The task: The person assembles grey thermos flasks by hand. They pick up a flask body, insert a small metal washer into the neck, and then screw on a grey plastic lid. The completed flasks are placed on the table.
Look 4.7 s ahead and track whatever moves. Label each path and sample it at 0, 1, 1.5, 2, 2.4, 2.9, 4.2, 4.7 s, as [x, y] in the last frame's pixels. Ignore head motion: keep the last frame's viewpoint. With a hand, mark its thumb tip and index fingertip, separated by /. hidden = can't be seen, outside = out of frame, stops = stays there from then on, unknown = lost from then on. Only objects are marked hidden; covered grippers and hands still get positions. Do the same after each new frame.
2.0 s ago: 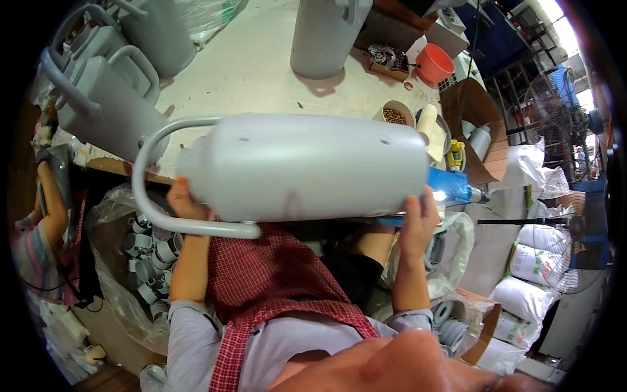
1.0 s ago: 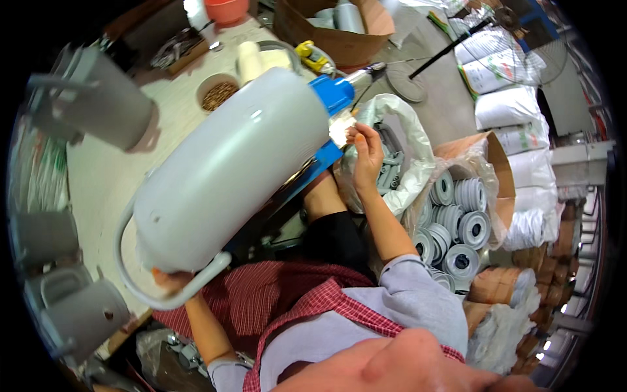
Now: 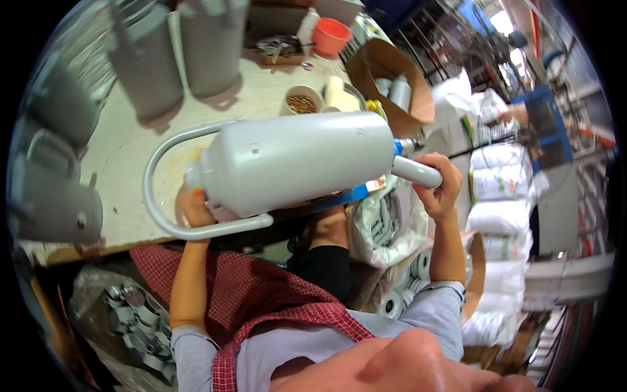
grey thermos flask body: [294, 162] [292, 152] [292, 152] [292, 152] [292, 152] [292, 152] [292, 152] [276, 160]
grey plastic side handle: [416, 171] [342, 281] [167, 313] [83, 309] [80, 287] [72, 292] [45, 310] hidden
grey plastic side handle: hidden hidden hidden [393, 214] [410, 229] [392, 235] [360, 261] [287, 137]
left hand: [194, 187]/[206, 188] [234, 269]/[227, 252] [130, 338]/[136, 333] [70, 313]/[69, 311] [73, 286]/[70, 279] [88, 289]/[82, 283] [183, 206]/[175, 181] [216, 200]/[196, 161]
right hand: [410, 180]/[418, 163] [304, 267]/[304, 249] [369, 217]/[371, 213] [384, 223]/[387, 219] [400, 235]/[407, 230] [424, 226]/[415, 225] [362, 267]/[364, 251] [284, 153]/[272, 131]

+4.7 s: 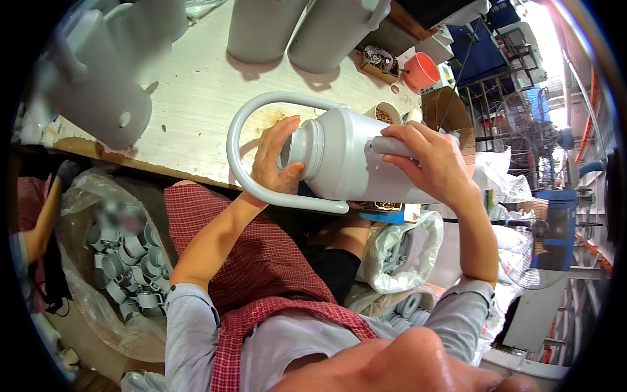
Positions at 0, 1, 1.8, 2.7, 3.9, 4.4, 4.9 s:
grey thermos flask body: [367, 159] [360, 159] [338, 157] [228, 163] [213, 172] [221, 163] [241, 181]
grey plastic side handle: [402, 147] [396, 144] [379, 111] [163, 89] [135, 97] [158, 96] [194, 114]
small brass screw: hidden hidden hidden [388, 196] [358, 143] [358, 143] hidden
small metal washer: hidden hidden hidden hidden [348, 187] [378, 175] [364, 148]
left hand: [304, 168]/[295, 123] [307, 162]/[297, 125] [253, 136]/[264, 138] [113, 208]/[128, 187] [108, 224]/[120, 201] [113, 220]/[127, 198] [118, 215]/[138, 200]
right hand: [392, 158]/[393, 136] [387, 158]/[387, 135] [410, 164]/[426, 148] [391, 199]/[392, 196] [353, 192]/[350, 183] [381, 180]/[382, 175] [373, 151]/[380, 140]

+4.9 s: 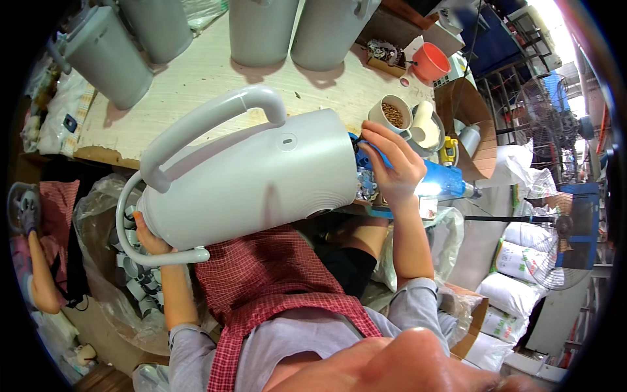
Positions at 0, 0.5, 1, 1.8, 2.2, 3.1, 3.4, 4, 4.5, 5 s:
grey thermos flask body: [250, 181] [295, 159] [295, 160] [282, 163] [259, 149] [227, 121] [225, 136] [187, 208] [167, 213] [158, 186]
grey plastic side handle: [201, 120] [288, 103] [292, 98] [294, 112] [242, 79] [209, 42] [185, 63] [115, 156] [99, 154] [95, 138]
round grey plastic lid: hidden hidden hidden hidden hidden [404, 326] [455, 272] [282, 209] [252, 198] [267, 127]
left hand: [133, 214]/[152, 201] [167, 166]/[193, 168] [175, 158]/[193, 177] [160, 164]/[181, 178] [168, 158]/[180, 165] [135, 156]/[141, 150] [116, 191]/[132, 174] [110, 249]/[121, 233] [86, 247]/[96, 233] [72, 269]/[84, 247]
right hand: [370, 143]/[375, 131] [391, 167]/[405, 144] [394, 123]/[407, 85] [368, 142]/[368, 114] [338, 137]/[343, 107] [423, 338]/[430, 337] [450, 291]/[453, 278] [279, 268]/[289, 208] [260, 275]/[255, 205] [339, 150]/[296, 99]

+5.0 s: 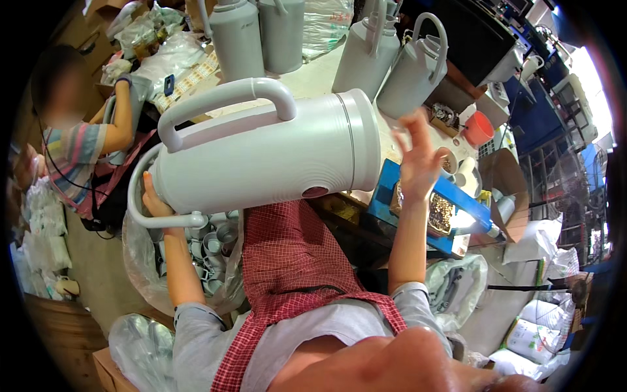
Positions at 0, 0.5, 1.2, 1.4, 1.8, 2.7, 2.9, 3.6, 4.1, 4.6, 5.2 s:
grey thermos flask body: [257, 157] [267, 166] [224, 75] stops
grey thermos flask body: [364, 59] [364, 59] [363, 63] [353, 63] [320, 227] [322, 229] [323, 231] [320, 226] [307, 226] [303, 197] [388, 178]
grey plastic side handle: [220, 96] [235, 102] [274, 60] [266, 53] [259, 53] stops
round grey plastic lid: [362, 139] [359, 159] hidden hidden hidden hidden hidden hidden hidden hidden hidden
small brass screw: hidden hidden hidden hidden hidden [438, 201] [422, 159] [421, 160] [421, 160] [421, 160] hidden
small metal washer: hidden hidden hidden hidden hidden hidden hidden [413, 200] [420, 201] [425, 157] hidden
left hand: [147, 175]/[168, 168] [168, 168]/[183, 167] [218, 22]/[204, 31] [217, 9]/[210, 11] [302, 133]/[328, 137] [318, 144]/[332, 156] [315, 144]/[329, 154] [309, 163]/[304, 165] [277, 157]/[263, 167] [220, 154]/[237, 154] [306, 139]/[315, 149]
right hand: [416, 148]/[391, 122] [397, 151]/[382, 109] [369, 21]/[383, 17] [389, 26]/[387, 22] [365, 139]/[365, 127] [441, 203]/[441, 200] [429, 162]/[429, 161] [417, 200]/[421, 191] [419, 205]/[420, 201] [429, 159]/[431, 154] [443, 219]/[450, 212]

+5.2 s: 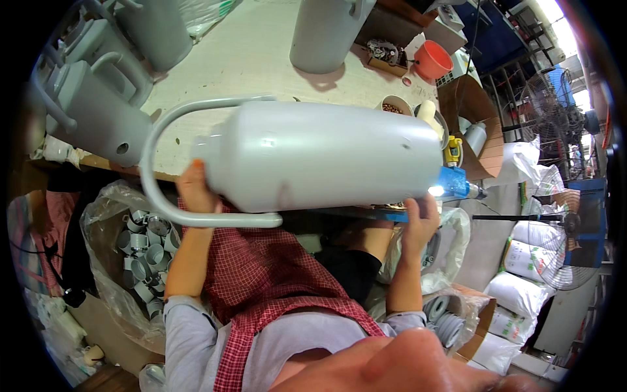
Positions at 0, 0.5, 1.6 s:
grey thermos flask body: [323, 157] [377, 156] [319, 149]
left hand: [194, 161]/[211, 166] [281, 150]/[290, 157] [218, 129]/[237, 123]
right hand: [405, 201]/[413, 188] [437, 205]/[443, 194] [415, 245]/[423, 245]

